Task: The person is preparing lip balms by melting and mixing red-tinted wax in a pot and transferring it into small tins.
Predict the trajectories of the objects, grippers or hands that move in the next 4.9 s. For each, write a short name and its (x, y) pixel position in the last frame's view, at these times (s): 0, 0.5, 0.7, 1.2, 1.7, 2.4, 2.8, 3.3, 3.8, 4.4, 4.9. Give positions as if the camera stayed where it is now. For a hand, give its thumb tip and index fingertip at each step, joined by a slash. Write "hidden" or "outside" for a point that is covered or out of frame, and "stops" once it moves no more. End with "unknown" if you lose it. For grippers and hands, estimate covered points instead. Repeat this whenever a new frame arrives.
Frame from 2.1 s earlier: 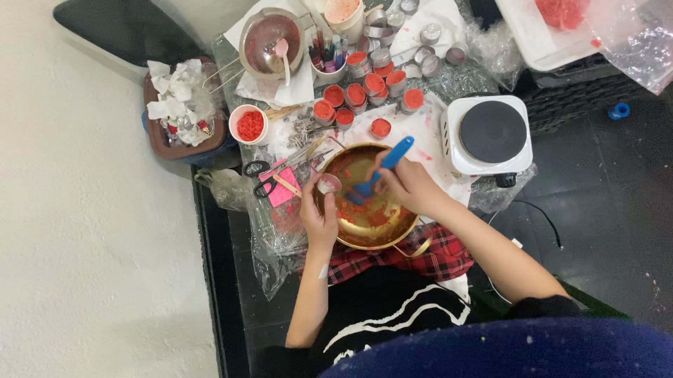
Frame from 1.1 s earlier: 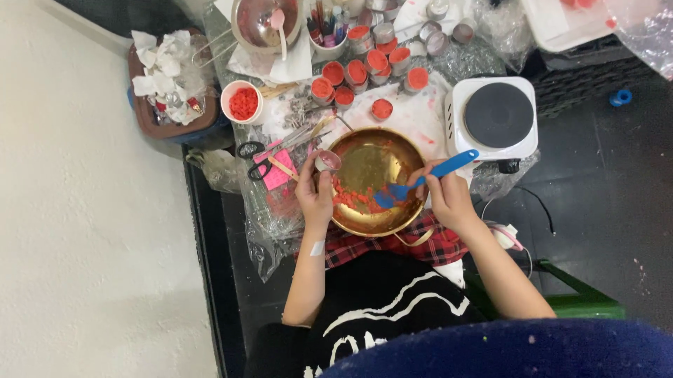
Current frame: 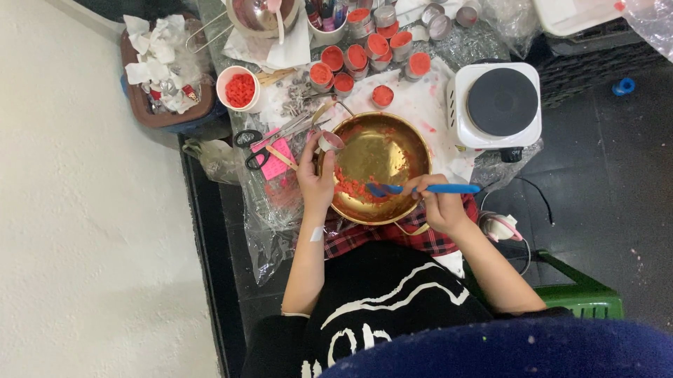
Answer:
blue silicone spatula: (421, 189) (428, 182) (430, 183) (421, 186) (414, 193) (435, 177) (457, 163) (438, 146) (442, 139) (441, 148) (443, 158)
small round metal tin: (330, 142) (331, 141) (331, 141) (331, 141) (334, 139) (328, 139) (330, 141) (289, 150) hidden hidden hidden
left hand: (332, 151)/(322, 133) (332, 151)/(321, 133) (331, 151)/(322, 132) (332, 151)/(323, 132) (335, 150)/(325, 130) (328, 146)/(316, 129) (333, 149)/(319, 133) (302, 157)/(282, 145) (331, 112)/(324, 103) (335, 106)/(332, 100) (338, 102)/(334, 97)
right hand: (424, 188)/(421, 186) (434, 178)/(431, 176) (435, 179)/(432, 178) (423, 185)/(419, 183) (417, 192)/(414, 190) (440, 172)/(436, 171) (458, 164)/(455, 160) (439, 148)/(433, 146) (431, 139)/(440, 133) (433, 140)/(432, 152) (438, 140)/(437, 155)

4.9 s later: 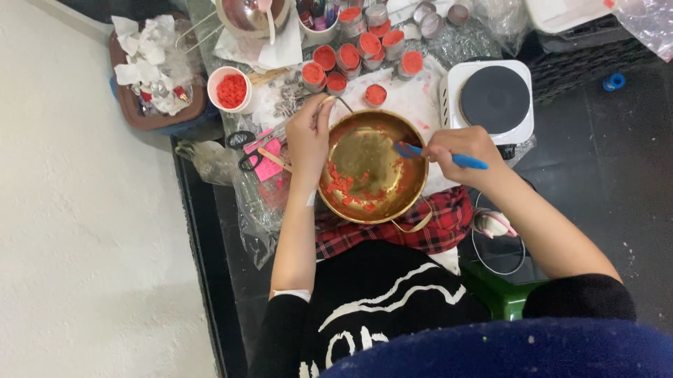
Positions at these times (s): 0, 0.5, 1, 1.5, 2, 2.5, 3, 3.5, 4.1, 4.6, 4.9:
blue silicone spatula: (439, 156) (437, 179) (406, 130) (366, 163) (378, 147) (393, 157) (430, 159) (412, 169) (418, 191) (433, 199) (448, 169)
gold two-handled pot: (371, 166) (376, 162) (373, 163) (376, 165) (374, 161) (372, 161) (371, 160) (375, 159) (374, 157) (374, 154) (371, 152)
left hand: (331, 103)/(327, 97) (334, 99)/(329, 93) (324, 109)/(323, 100) (327, 106)/(326, 99) (320, 107)/(319, 99) (318, 108)/(317, 97) (315, 108)/(316, 98) (317, 108)/(316, 99) (315, 109)/(314, 99) (314, 110)/(313, 101) (308, 110)/(308, 101)
right hand: (433, 139)/(432, 154) (427, 166)/(430, 180) (421, 107)/(403, 128) (353, 154)/(360, 169) (378, 119)/(376, 149) (389, 151)/(390, 166) (408, 159)/(408, 165) (404, 177)/(407, 177) (407, 196)/(405, 192) (422, 192)/(423, 195) (466, 144)/(442, 172)

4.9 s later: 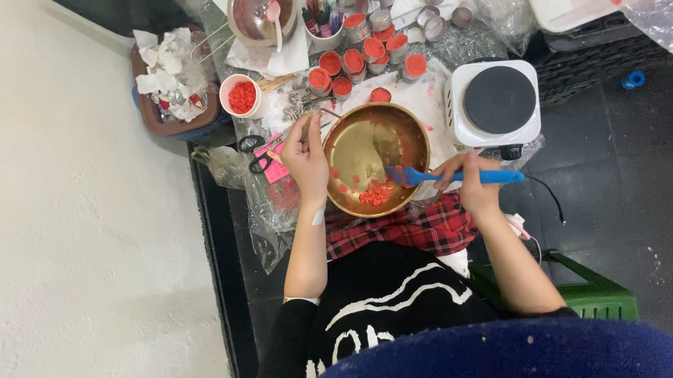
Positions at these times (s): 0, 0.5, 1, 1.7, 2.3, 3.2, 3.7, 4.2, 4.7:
blue silicone spatula: (452, 176) (439, 180) (426, 193) (397, 195) (419, 171) (446, 167) (429, 193) (390, 122) (391, 130)
small round metal tin: hidden hidden hidden hidden hidden (351, 165) (366, 167) (326, 159) (327, 158)
left hand: (315, 120)/(316, 112) (313, 123)/(317, 114) (314, 123)/(319, 115) (305, 154)/(309, 144) (297, 193)/(284, 164) (363, 175)/(347, 159) (376, 180)/(342, 142) (333, 166)/(303, 140) (334, 165)/(309, 141)
right hand: (469, 151)/(447, 179) (462, 151)/(439, 178) (451, 165)/(429, 190) (424, 177)/(407, 195) (461, 153)/(436, 173) (493, 149)/(458, 165) (446, 196)/(429, 197) (406, 114)/(397, 110) (393, 171)/(391, 165)

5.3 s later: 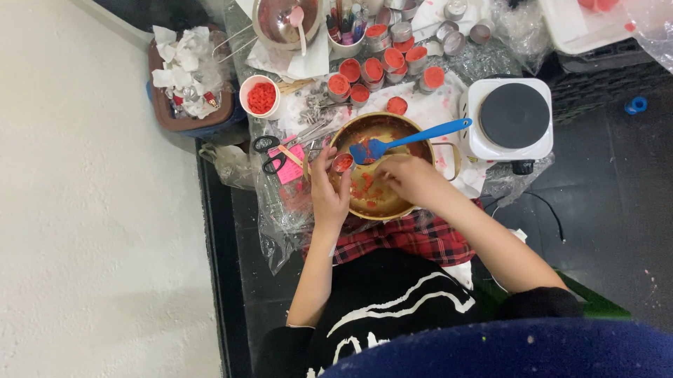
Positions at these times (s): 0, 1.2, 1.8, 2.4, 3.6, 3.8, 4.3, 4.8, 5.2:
small round metal tin: (343, 163) (337, 164) (368, 174) (357, 171) (350, 164) (349, 165) (369, 174) (369, 176) (357, 169)
left hand: (349, 170)/(326, 146) (348, 173)/(316, 148) (373, 187)/(350, 156) (365, 184)/(342, 157) (355, 174)/(330, 153) (354, 175)/(329, 153) (375, 188)/(359, 159) (377, 187)/(365, 160) (365, 179)/(345, 157)
right hand: (386, 185)/(379, 176) (362, 198)/(361, 193) (372, 183)/(365, 169) (385, 170)/(380, 159) (360, 199)/(354, 198) (361, 203)/(359, 199) (389, 174)/(385, 164) (388, 169)/(379, 155) (386, 193)/(383, 184)

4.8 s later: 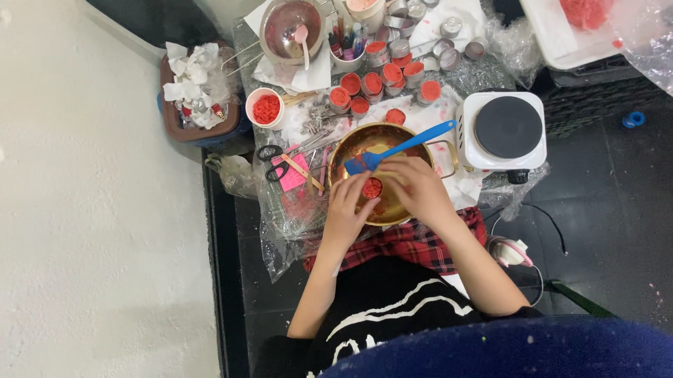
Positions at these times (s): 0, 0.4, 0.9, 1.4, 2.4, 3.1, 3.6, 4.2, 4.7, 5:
small round metal tin: (371, 188) (360, 181) (359, 183) (339, 191) (348, 186) (370, 196) stops
left hand: (379, 200)/(367, 173) (368, 191)/(348, 170) (367, 191)/(345, 170) (350, 200)/(324, 175) (357, 197)/(331, 171) (379, 206)/(352, 180) (380, 206)/(352, 180) (378, 206)/(352, 180) stops
right hand: (389, 182)/(381, 167) (388, 205)/(385, 197) (373, 217)/(368, 213) (390, 198)/(385, 191) (372, 170)/(374, 166) (366, 155)/(362, 145) (364, 162)/(369, 155) (361, 164)/(362, 157) (365, 150)/(367, 134) (364, 147)/(362, 139)

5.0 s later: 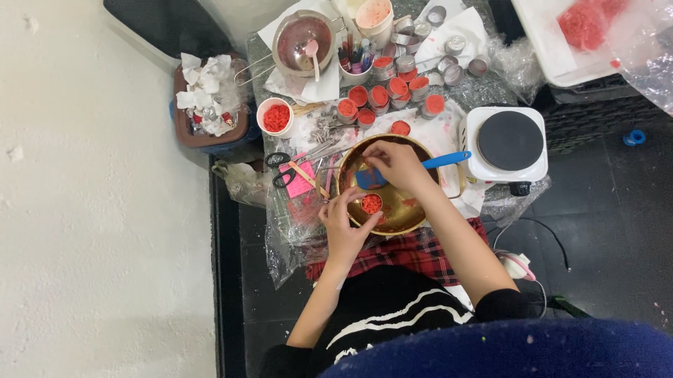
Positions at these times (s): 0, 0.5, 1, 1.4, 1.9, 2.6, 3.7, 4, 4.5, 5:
small round metal tin: (371, 204) (369, 204) (354, 200) (356, 199) (356, 201) (379, 214) (385, 216) (389, 222) stops
left hand: (381, 214)/(355, 188) (379, 215)/(353, 189) (365, 210)/(338, 190) (366, 208)/(339, 190) (366, 210)/(339, 190) (385, 227)/(365, 197) (388, 228)/(368, 200) (395, 236)/(382, 208) stops
right hand: (370, 160)/(368, 152) (389, 201)/(383, 194) (388, 222)/(382, 213) (376, 221)/(372, 215) (372, 219)/(376, 216) (391, 219)/(380, 210) (389, 214)/(386, 194) (388, 224)/(384, 207) (387, 219)/(385, 212) (388, 227)/(384, 210)

